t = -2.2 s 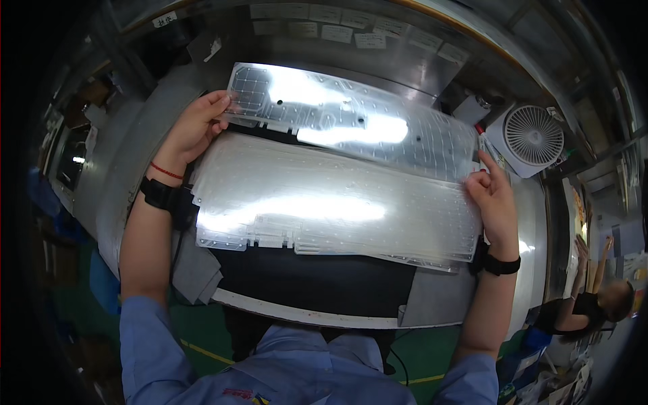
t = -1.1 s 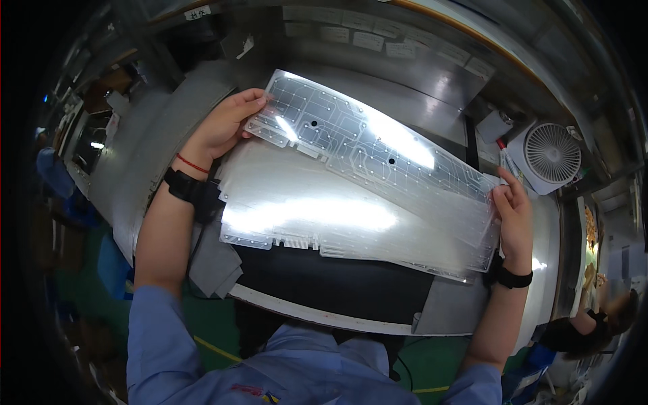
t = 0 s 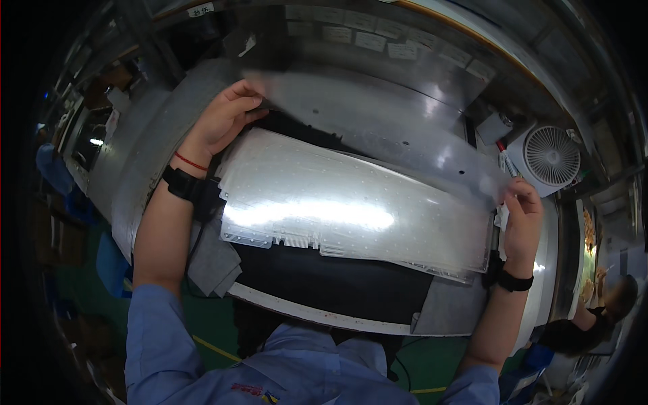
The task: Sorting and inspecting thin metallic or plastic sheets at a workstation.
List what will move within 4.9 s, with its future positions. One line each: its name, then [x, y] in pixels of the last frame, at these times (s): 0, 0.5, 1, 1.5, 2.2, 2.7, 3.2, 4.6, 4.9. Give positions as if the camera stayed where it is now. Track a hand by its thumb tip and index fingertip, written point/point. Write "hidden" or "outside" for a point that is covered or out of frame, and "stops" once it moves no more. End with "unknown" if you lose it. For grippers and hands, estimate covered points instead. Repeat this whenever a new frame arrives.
clear plastic circuit sheet: [390, 134] [358, 144] [313, 142] [352, 259] [349, 272] [352, 274] [358, 273] [359, 279] [360, 280]
left hand: [257, 93]/[264, 90] [256, 106]/[270, 99] [190, 92]/[225, 66] [282, 334]/[281, 301] [288, 335]/[283, 310] [288, 331]/[294, 334] [302, 339]/[297, 336] [305, 327]/[315, 338] [306, 334]/[313, 341]
right hand: [506, 195]/[507, 185] [516, 191]/[514, 186] [540, 261]/[516, 238] [344, 321]/[358, 279] [351, 322]/[361, 290] [356, 325]/[365, 293] [359, 323]/[371, 290] [371, 322]/[388, 280] [368, 325]/[386, 284]

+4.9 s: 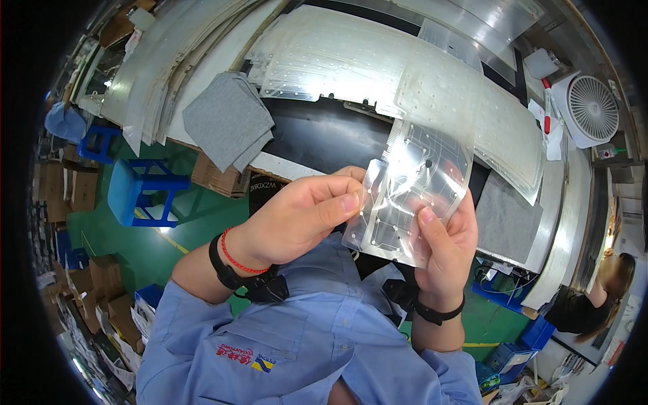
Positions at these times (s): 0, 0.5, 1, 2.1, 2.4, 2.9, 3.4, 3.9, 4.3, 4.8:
clear plastic circuit sheet: [425, 142] [428, 141] [427, 141] [425, 142] [430, 143] [435, 141] [436, 145] stops
left hand: [354, 201]/[358, 221] [353, 197]/[377, 218] [334, 187]/[350, 193] [348, 192]/[354, 225] [337, 203]/[339, 224] [332, 191]/[343, 208] [339, 182]/[336, 200] [367, 249]/[381, 200] [361, 240]/[378, 222] [375, 253]/[386, 216]
right hand: [426, 209]/[445, 167] [433, 208]/[451, 165] [437, 207]/[454, 164] [425, 206]/[442, 172] [429, 211]/[446, 169] [439, 205]/[458, 168] [437, 207]/[455, 168] [437, 205]/[447, 169] [433, 207]/[439, 165] [440, 205]/[448, 166]

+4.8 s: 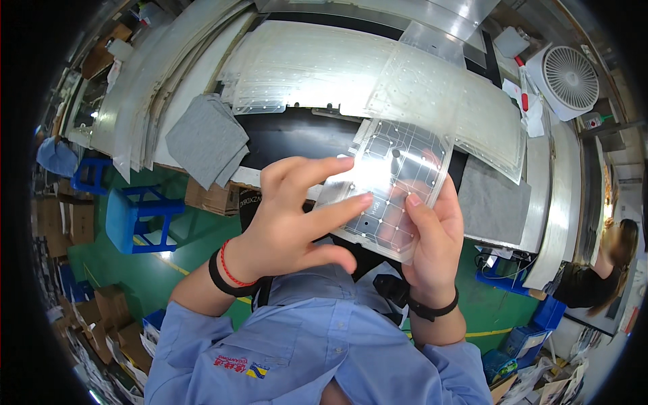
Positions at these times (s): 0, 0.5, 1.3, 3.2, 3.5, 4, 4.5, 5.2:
clear plastic circuit sheet: [405, 138] [396, 145] [400, 140] [390, 140] [393, 138] [392, 140] [404, 173] [354, 43]
left hand: [354, 250]/[359, 213] [340, 240]/[347, 237] [338, 247]/[351, 239] [326, 279]/[316, 268] [330, 143]/[377, 134] [332, 273]/[334, 283] [312, 237]/[341, 234] [221, 56]/[233, 41]
right hand: [415, 196]/[420, 156] [411, 202]/[414, 161] [413, 197]/[418, 163] [401, 203]/[401, 171] [436, 191]/[395, 167] [422, 188]/[400, 158] [448, 358]/[410, 202] [469, 132]/[460, 127]

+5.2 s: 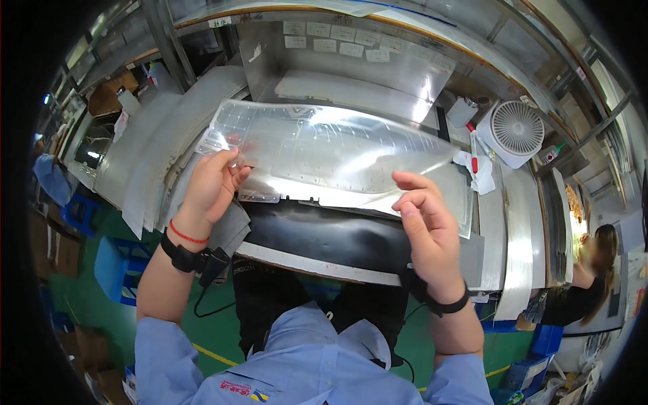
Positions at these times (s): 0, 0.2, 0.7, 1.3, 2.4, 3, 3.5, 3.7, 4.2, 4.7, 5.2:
clear plastic circuit sheet: [329, 150] [321, 168] [335, 148] [365, 86] stops
clear plastic circuit sheet: hidden hidden hidden [352, 179] [351, 160] [362, 135] [362, 122] [363, 123] [360, 136] stops
left hand: [231, 150]/[239, 137] [242, 152]/[249, 143] [238, 111]/[248, 117] [258, 79]/[269, 87] [273, 98]/[278, 89] [276, 105]/[283, 107] [267, 95]/[273, 93] [266, 95]/[273, 93] [300, 102]/[311, 91] [326, 133]/[339, 121] [343, 210]/[340, 209]
right hand: [405, 213]/[400, 210] [432, 198]/[432, 198] [465, 152]/[459, 150] [456, 172]/[459, 172] [452, 169]/[451, 158] [461, 157]/[462, 146] [457, 165]/[466, 146] [460, 161]/[456, 155] stops

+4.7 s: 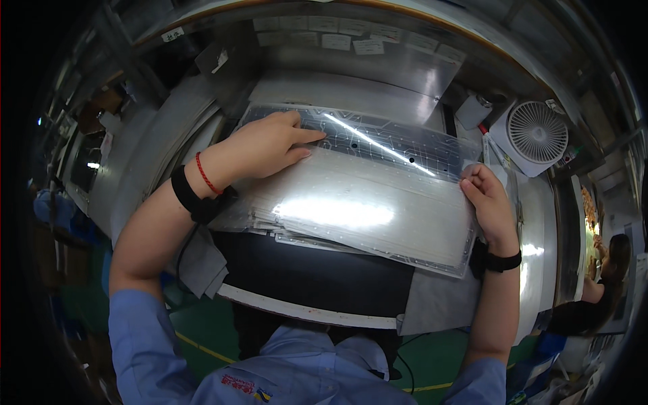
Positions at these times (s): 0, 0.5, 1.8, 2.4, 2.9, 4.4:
clear plastic circuit sheet: [352, 145] [351, 146] [360, 140] [360, 141] [360, 142] [363, 100]
left hand: [303, 152]/[320, 134] [311, 274]/[310, 270] [209, 283]/[202, 236] [317, 375]/[314, 362] [316, 386]/[303, 364] [230, 94]/[244, 93]
right hand: [463, 181]/[461, 177] [464, 181]/[462, 175] [477, 175]/[475, 172] [476, 175]/[472, 170] [475, 175]/[472, 170] [467, 182]/[462, 179]

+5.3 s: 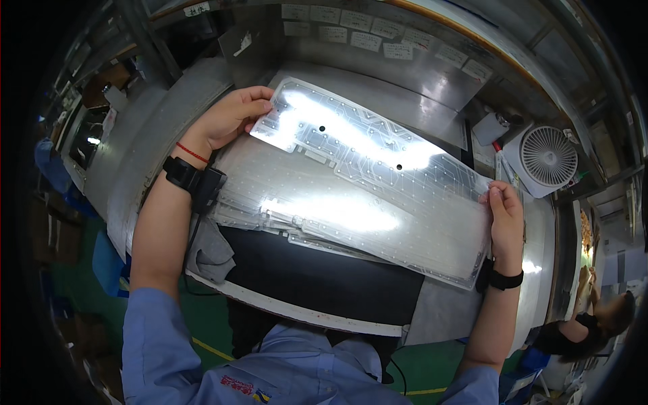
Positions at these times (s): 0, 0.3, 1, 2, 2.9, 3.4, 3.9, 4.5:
clear plastic circuit sheet: [375, 157] [377, 146] [374, 114] [374, 114] hidden hidden hidden hidden
clear plastic circuit sheet: hidden hidden [362, 193] [382, 145] [385, 111] [385, 111] [385, 111] hidden
clear plastic circuit sheet: hidden hidden hidden hidden [359, 194] [369, 161] [379, 148] [369, 106]
left hand: [272, 105]/[281, 104] [271, 100]/[280, 96] [255, 83]/[269, 85] [268, 99]/[277, 99] [255, 83]/[269, 84] [264, 90]/[282, 103] [272, 101]/[281, 104] [256, 87]/[266, 88]
right hand: [493, 189]/[487, 185] [496, 188]/[490, 177] [483, 197]/[479, 195] [496, 188]/[493, 175] [473, 212]/[476, 197] [482, 199]/[486, 185] [489, 193]/[491, 178] [475, 209]/[482, 176]

